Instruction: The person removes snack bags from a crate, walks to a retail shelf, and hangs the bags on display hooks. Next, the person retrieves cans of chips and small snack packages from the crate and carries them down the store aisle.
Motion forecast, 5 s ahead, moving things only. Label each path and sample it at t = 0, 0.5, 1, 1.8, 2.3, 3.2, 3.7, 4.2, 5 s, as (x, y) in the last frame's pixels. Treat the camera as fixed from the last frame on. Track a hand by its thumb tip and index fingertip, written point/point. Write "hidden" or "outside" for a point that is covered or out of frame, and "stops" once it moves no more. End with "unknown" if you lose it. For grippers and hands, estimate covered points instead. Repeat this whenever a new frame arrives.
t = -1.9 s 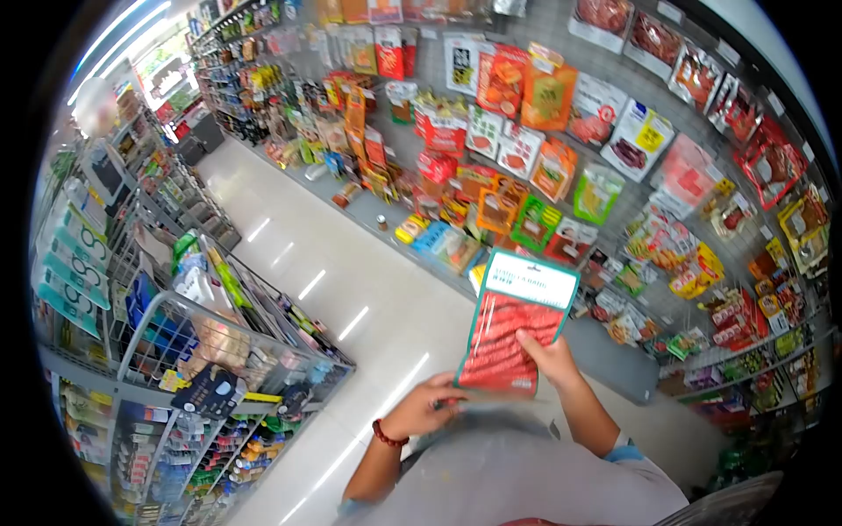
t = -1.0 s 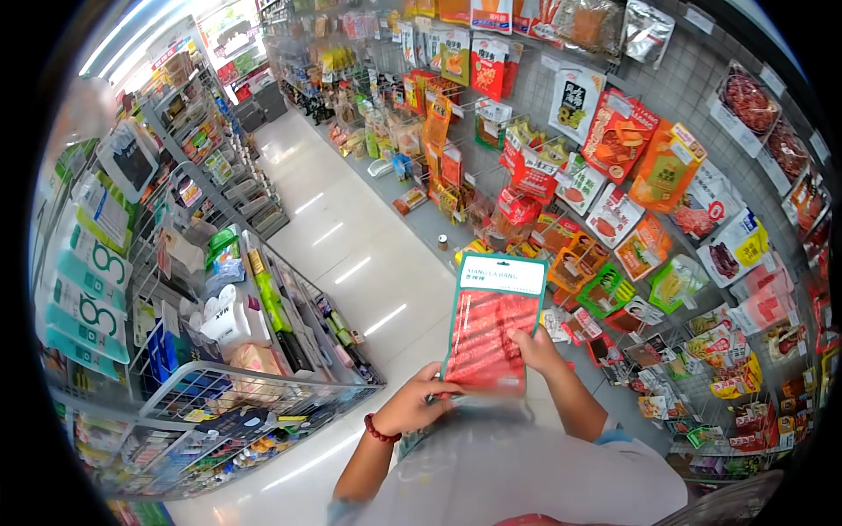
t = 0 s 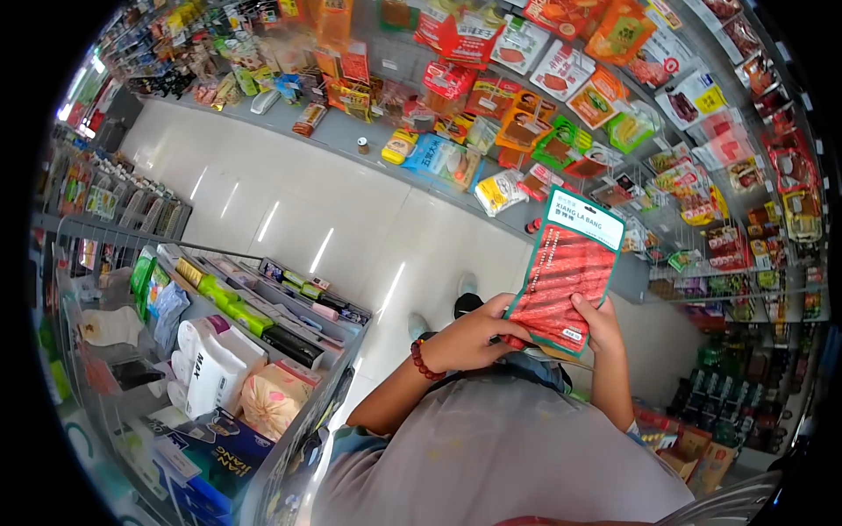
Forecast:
green-edged Xiang La Bang spicy stick bag: (566, 274) (612, 292) (689, 315) (667, 301) (535, 198) (305, 96) (259, 68) (273, 51) (266, 53)
green-edged Xiang La Bang spicy stick bag: (539, 355) (551, 373) (563, 362) (520, 318) (369, 328) (309, 141) (250, 101) (252, 72) (224, 86)
gold and white konjac snack bag: (553, 352) (563, 366) (582, 363) (575, 291) (389, 294) (327, 124) (255, 96) (255, 69) (232, 82)
left hand: (512, 348)/(532, 340) (513, 365)/(536, 356) (550, 363)/(548, 352) (499, 326)/(517, 309) (346, 332)/(367, 308) (299, 140)/(294, 140) (230, 106)/(240, 94) (239, 69)/(252, 64) (230, 82)/(242, 77)
right hand: (574, 296)/(573, 276) (602, 320)/(606, 301) (672, 343)/(670, 321) (672, 315)/(662, 300) (557, 205)/(548, 193) (388, 76)/(400, 68) (388, 66)/(388, 70) stops

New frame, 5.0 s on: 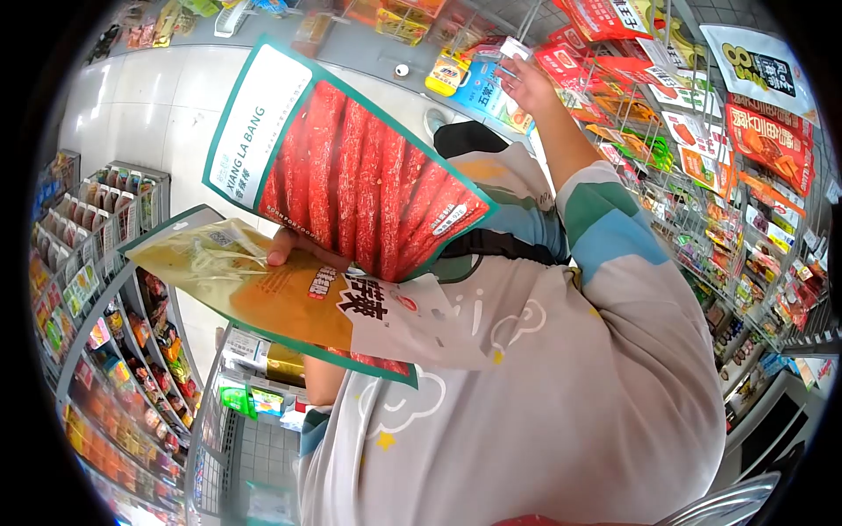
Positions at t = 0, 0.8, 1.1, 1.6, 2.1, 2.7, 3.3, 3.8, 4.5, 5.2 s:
green-edged Xiang La Bang spicy stick bag: (339, 168) (457, 149) (522, 111) (542, 65) (527, 38) (540, 21) stops
green-edged Xiang La Bang spicy stick bag: (335, 355) (423, 208) (467, 163) (455, 147) (443, 163) (437, 155) (484, 51) (556, 12) (574, 69) (526, 72)
gold and white konjac snack bag: (305, 292) (488, 187) (537, 160) hidden hidden hidden (542, 1) (519, 23) (470, 101) (464, 136)
left hand: (297, 290)/(308, 251) (394, 231)/(398, 187) (435, 193)/(434, 160) (427, 184)/(413, 174) (423, 201)/(404, 190) (429, 179)/(394, 151) (487, 70)/(459, 44) (523, 94)/(520, 67) (468, 116)/(448, 113) (458, 149)/(438, 155)
right hand: (515, 55)/(510, 58) (465, 138)/(439, 86) (526, 121)/(514, 110) (541, 77)/(543, 73) (528, 42)/(529, 40) (548, 63)/(543, 57) outside (580, 24)/(555, 13) (631, 57)/(617, 50) (535, 55)/(534, 50)

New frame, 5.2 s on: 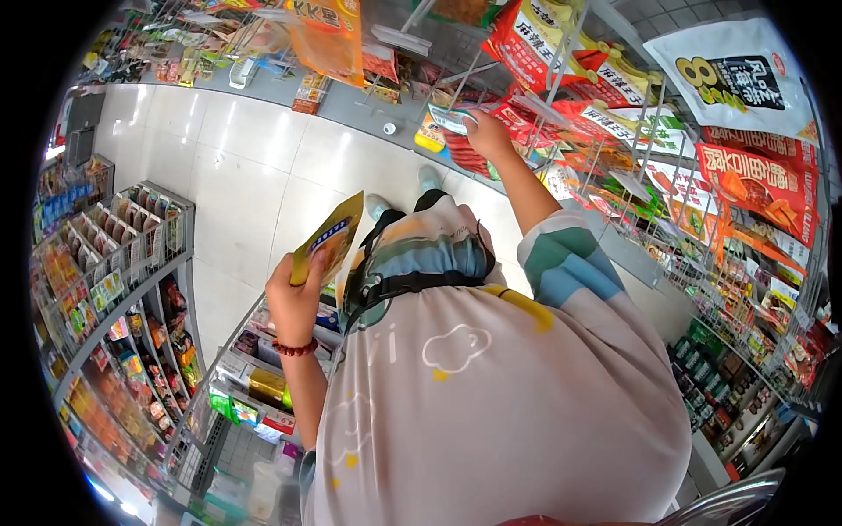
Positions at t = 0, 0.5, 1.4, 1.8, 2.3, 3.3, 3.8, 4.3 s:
green-edged Xiang La Bang spicy stick bag: (462, 139) (451, 114) (404, 113) (404, 113) hidden hidden hidden hidden
gold and white konjac snack bag: (330, 241) (332, 250) (264, 200) (258, 208) (239, 235) (176, 182) hidden hidden
left hand: (320, 255)/(311, 257) (320, 266)/(312, 270) (197, 243)/(214, 206) (210, 286)/(230, 240) (225, 293)/(222, 257) (261, 298)/(272, 264) (279, 272)/(290, 257) (290, 264)/(299, 251)
right hand: (466, 122)/(468, 115) (464, 107)/(468, 104) (331, 190)/(316, 175) (305, 202)/(302, 178) (238, 225)/(252, 191) (139, 105)/(167, 72) unknown

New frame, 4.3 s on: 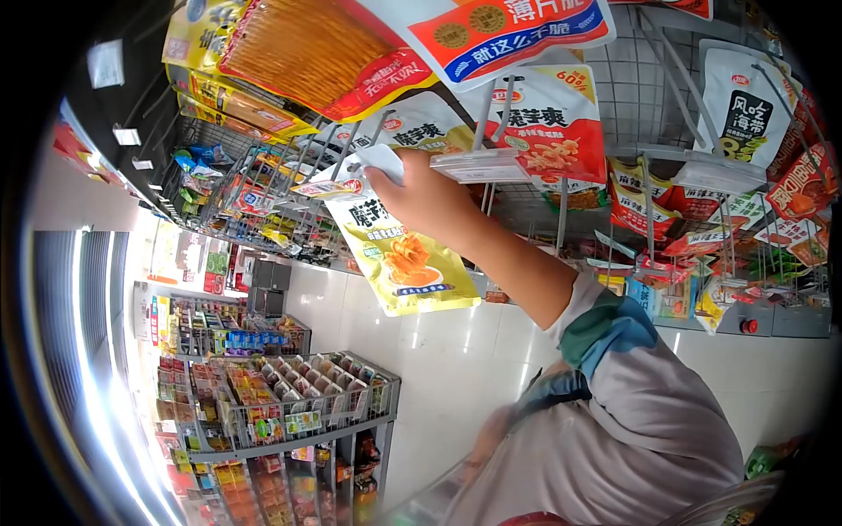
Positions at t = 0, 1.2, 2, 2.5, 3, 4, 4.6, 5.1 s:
gold and white konjac snack bag: (399, 237) (353, 225) hidden hidden hidden hidden hidden hidden
left hand: (509, 414)/(515, 406) (473, 395)/(481, 398) (367, 373)/(378, 382) (311, 351)/(317, 356) (263, 312)/(266, 315) (251, 312)/(253, 313) (240, 299)/(241, 300) (251, 296)/(252, 297)
right hand: (373, 175)/(389, 173) (348, 360)/(343, 357) (382, 316)/(396, 310) (324, 299)/(328, 294) (296, 278)/(298, 280) (262, 269)/(264, 269) (246, 275)/(248, 274) (241, 287)/(241, 287)

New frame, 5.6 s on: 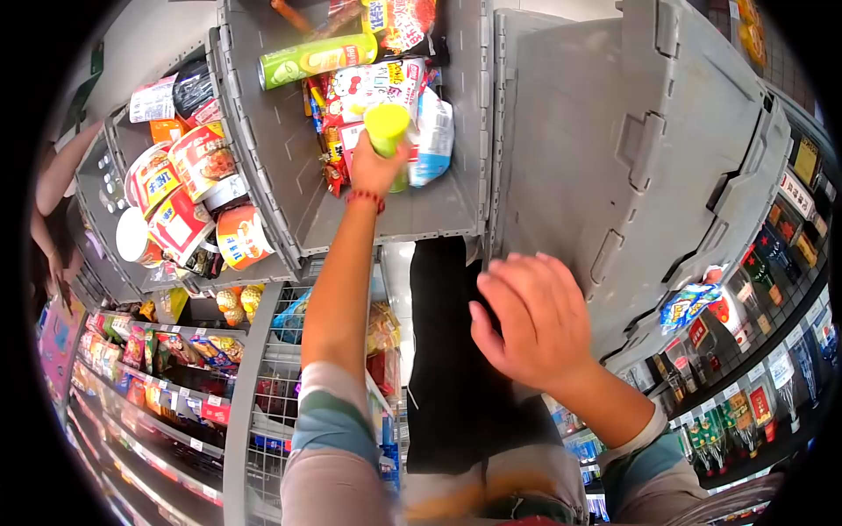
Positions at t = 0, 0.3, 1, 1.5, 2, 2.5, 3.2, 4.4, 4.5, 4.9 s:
green Lay's chip can: (388, 142) (448, 339) (433, 332) (500, 392) (493, 375) (423, 341) (435, 275) (461, 289) (463, 290) (472, 292)
green Lay's chip can: (318, 60) (318, 60) (347, 86) (400, 354) (429, 418) (382, 369) (409, 289) (437, 295) stops
brown chocolate bar: hidden hidden hidden (315, 103) (315, 103) (315, 103) (315, 103) hidden hidden (418, 47)
white Hello Kitty snack bag: (375, 88) (375, 88) (375, 88) (375, 88) (375, 88) (375, 88) (375, 88) (375, 88) (375, 88) (393, 89)
left hand: (414, 147)/(388, 131) (458, 411)/(498, 298) (338, 135)/(322, 98) (408, 457)/(450, 342) (420, 489)/(481, 420) (375, 414)/(409, 352) (392, 322)/(440, 286) (416, 330)/(463, 293) (418, 326)/(465, 285) (405, 326)/(469, 284)
right hand: (485, 306)/(491, 278) (454, 348)/(498, 256) (455, 334)/(474, 269) (497, 429)/(460, 336) (475, 391)/(470, 355) (336, 259)/(375, 240) (300, 105)/(308, 90) (326, 140)/(319, 138) (312, 157)/(306, 157) (391, 49)/(412, 38)

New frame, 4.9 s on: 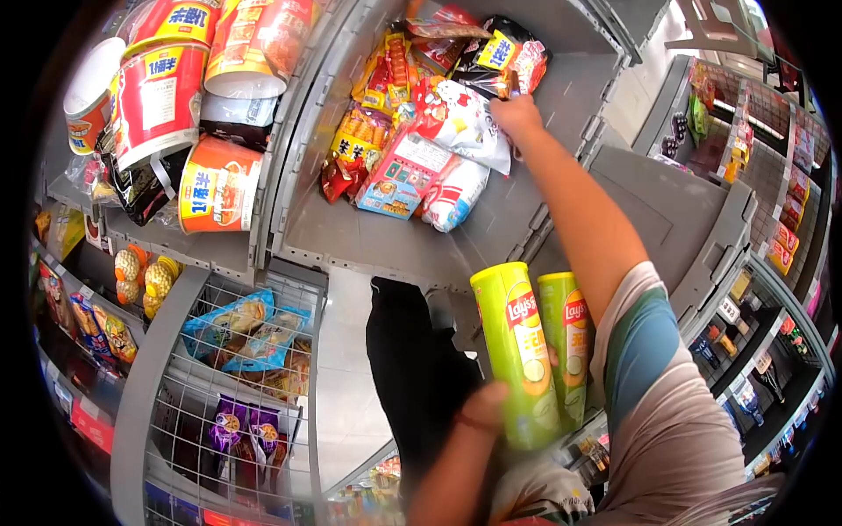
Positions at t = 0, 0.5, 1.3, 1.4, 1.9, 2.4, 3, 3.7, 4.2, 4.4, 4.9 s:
green Lay's chip can: (568, 348) (569, 349) (573, 345) (573, 344) (526, 359) (503, 362) (512, 393) (516, 403) (488, 404) (432, 396) (444, 397)
green Lay's chip can: (517, 352) (523, 357) (522, 350) (522, 352) (490, 375) (454, 386) (431, 397) (454, 403) (419, 410) (359, 411) (369, 408)
brown chocolate bar: (514, 103) (502, 122) (480, 122) (479, 109) (471, 177) (450, 173) (420, 180) (471, 181) (370, 178) (352, 157) (356, 161)
brown chocolate bar: hidden hidden (476, 180) (476, 180) (462, 172) (453, 168) (423, 182) (471, 181) (362, 184) (342, 163) (348, 165)
white and blue snack bag: (455, 192) (455, 192) (406, 133) (383, 79) (432, 87) stops
pink and blue snack box: (405, 175) (405, 175) (405, 175) (405, 175) (405, 175) (405, 175) (377, 165) (426, 177) stops
white Hello Kitty snack bag: (463, 124) (407, 95) (382, 70) hidden hidden hidden hidden hidden hidden hidden hidden
left hand: (499, 380)/(548, 343) (507, 389)/(552, 340) (499, 377)/(548, 340) (498, 383)/(547, 340) (481, 427)/(518, 383) (447, 444)/(490, 381) (399, 434)/(450, 394) (412, 441)/(476, 410) (384, 448)/(433, 410) (348, 452)/(390, 411) (349, 450)/(386, 406)
right hand: (500, 89)/(520, 92) (490, 118)/(493, 127) (454, 95)/(451, 109) (473, 45)/(461, 57) (458, 171)/(458, 173) (436, 182)/(444, 190) (393, 184)/(404, 182) (441, 187)/(453, 186) (361, 204)/(384, 191) (327, 179)/(365, 164) (349, 190)/(367, 179)

